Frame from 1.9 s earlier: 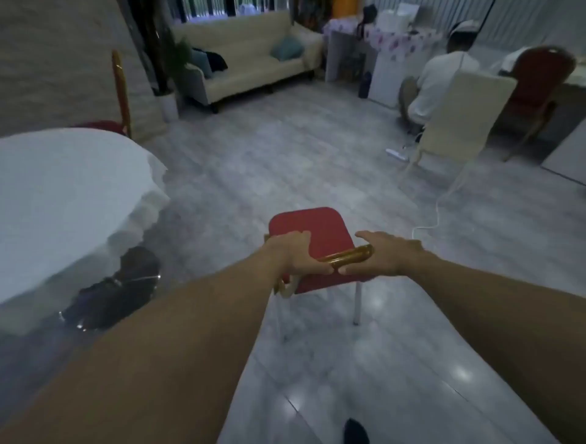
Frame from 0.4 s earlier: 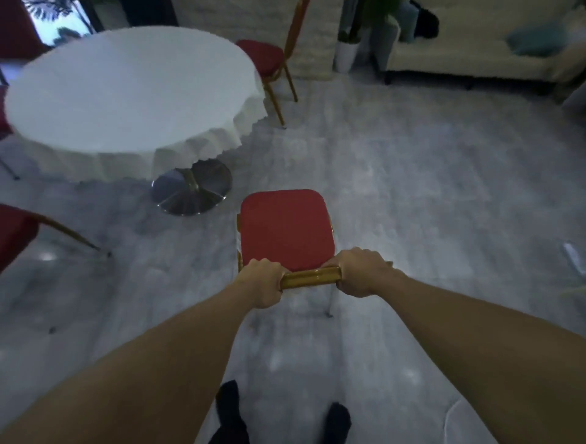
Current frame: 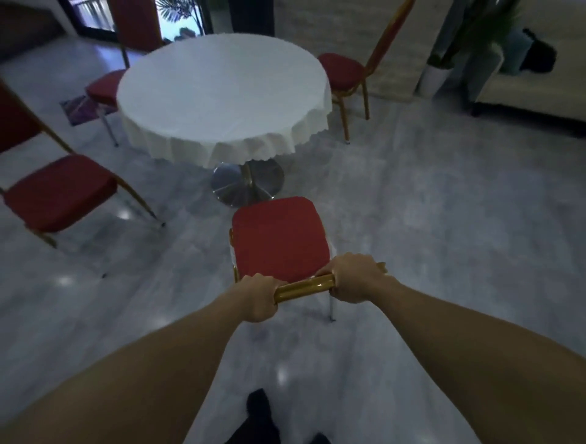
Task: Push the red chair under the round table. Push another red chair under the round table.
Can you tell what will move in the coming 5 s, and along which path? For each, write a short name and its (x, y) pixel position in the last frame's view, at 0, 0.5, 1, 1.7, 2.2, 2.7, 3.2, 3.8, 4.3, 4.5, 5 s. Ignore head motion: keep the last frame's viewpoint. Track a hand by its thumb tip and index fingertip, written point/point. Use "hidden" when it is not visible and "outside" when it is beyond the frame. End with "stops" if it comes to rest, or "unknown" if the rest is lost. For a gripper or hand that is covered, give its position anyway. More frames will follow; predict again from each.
red chair with gold frame: (282, 249) (271, 219) (262, 199) (265, 200) (276, 195) stops
left hand: (272, 303)/(286, 304) (253, 223)/(268, 225) (241, 171)/(252, 174) (272, 130)/(260, 145) (326, 62)/(316, 64) (382, 30)/(368, 35) (411, 1)/(395, 13) outside outside outside outside
right hand: (331, 284)/(317, 287) (300, 211)/(288, 216) (281, 161)/(272, 163) (270, 138)/(282, 138) (344, 60)/(353, 75) (394, 26)/(400, 49) outside/(427, 11) outside outside outside outside

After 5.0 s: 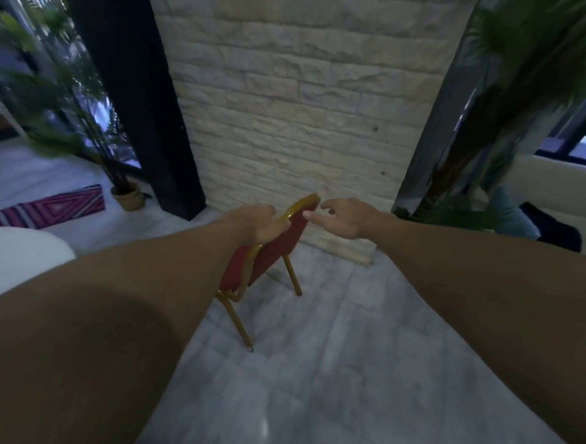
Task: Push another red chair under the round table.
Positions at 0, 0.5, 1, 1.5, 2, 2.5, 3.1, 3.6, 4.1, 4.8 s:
red chair with gold frame: (261, 256) (284, 225) (269, 209) (275, 203) (264, 207) (264, 218) (244, 223) (184, 243) (159, 256) (137, 386)
left hand: (292, 219)/(271, 209) (305, 208)/(279, 205) (296, 221)/(275, 227) (282, 230)/(275, 233) (283, 229)/(281, 232) (294, 229)/(294, 233) (277, 233)/(272, 232) (213, 249)/(209, 249) (184, 256)/(181, 254) (148, 199)/(138, 222)
right hand: (301, 211)/(319, 207) (308, 198)/(313, 188) (299, 204)/(289, 191) (301, 218)/(290, 218) (298, 208)/(289, 218) (288, 209)/(284, 219) (266, 212)/(264, 224) (207, 228)/(201, 239) (178, 235)/(171, 248) (156, 192)/(138, 213)

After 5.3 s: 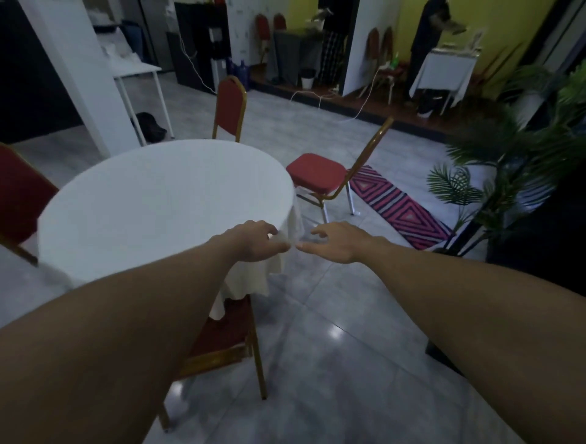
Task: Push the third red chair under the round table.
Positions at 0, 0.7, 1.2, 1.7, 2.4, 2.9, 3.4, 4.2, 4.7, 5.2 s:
red chair with gold frame: (325, 175) (325, 175) (325, 175) (325, 175) (332, 170) (326, 172) (318, 165) (315, 162) (331, 164) (325, 164)
left hand: (290, 243)/(275, 232) (355, 163)/(343, 166) (383, 138)/(369, 143) (395, 116)/(377, 122) (390, 120)/(375, 125) (385, 134)/(378, 136) (364, 132)/(361, 132) (365, 127)/(359, 128) (377, 131)/(366, 131) (364, 135)/(352, 135)
right hand: (295, 244)/(312, 230) (363, 157)/(371, 160) (394, 127)/(397, 142) (400, 115)/(400, 121) (394, 117)/(391, 111) (388, 130)/(377, 125) (368, 127)/(368, 129) (358, 120)/(357, 122) (363, 123)/(362, 124) (351, 127)/(351, 130)

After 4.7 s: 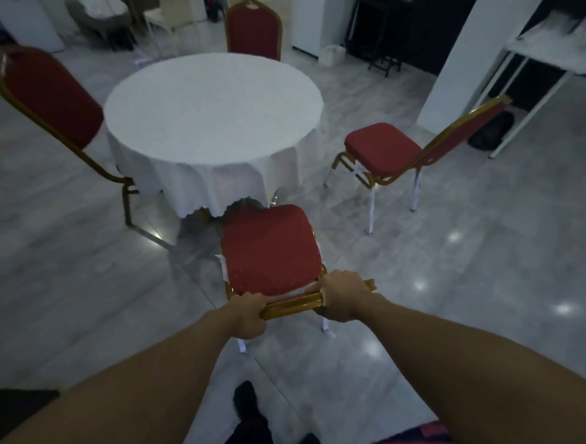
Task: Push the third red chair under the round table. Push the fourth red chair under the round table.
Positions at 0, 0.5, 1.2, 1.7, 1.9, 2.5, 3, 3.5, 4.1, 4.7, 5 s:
red chair with gold frame: (272, 258) (259, 240) (253, 224) (250, 220) (252, 217) (309, 184) stops
red chair with gold frame: (392, 151) (392, 151) (392, 151) (392, 151) (392, 151) (392, 151) (392, 151) (392, 151) (392, 151) (399, 144) (394, 139)
left hand: (258, 319)/(282, 301) (239, 268)/(264, 255) (226, 217)/(248, 210) (227, 211)/(247, 205) (243, 210)/(242, 204) (367, 126)/(346, 122) (444, 98)/(422, 100) (484, 74)/(456, 78) (514, 97)/(472, 97) (467, 121)/(468, 119) (459, 113)/(458, 111)
right hand: (315, 300)/(315, 302) (289, 255)/(284, 258) (268, 204)/(265, 208) (267, 194)/(265, 198) (256, 197)/(268, 195) (375, 123)/(378, 130) (453, 92)/(454, 100) (489, 70)/(488, 79) (510, 93)/(498, 85) (488, 110)/(481, 114) (479, 101)/(469, 106)

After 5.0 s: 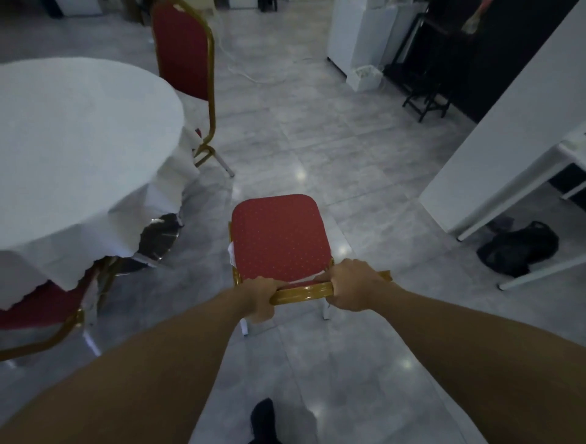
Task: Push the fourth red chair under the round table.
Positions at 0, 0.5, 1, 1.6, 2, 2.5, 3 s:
red chair with gold frame: (282, 247) (274, 238) (255, 237) (245, 239) (248, 239) (218, 226) (202, 223)
left hand: (264, 304)/(290, 287) (292, 283)/(310, 259) (307, 263)/(313, 241) (324, 245)/(318, 223) (333, 242)/(325, 221) (280, 215)/(279, 199) (236, 194)/(238, 178)
right hand: (326, 290)/(314, 287) (345, 254)/(336, 259) (342, 227)/(336, 232) (341, 202)/(334, 212) (348, 197)/(353, 197) (297, 176)/(304, 173) (252, 160)/(253, 162)

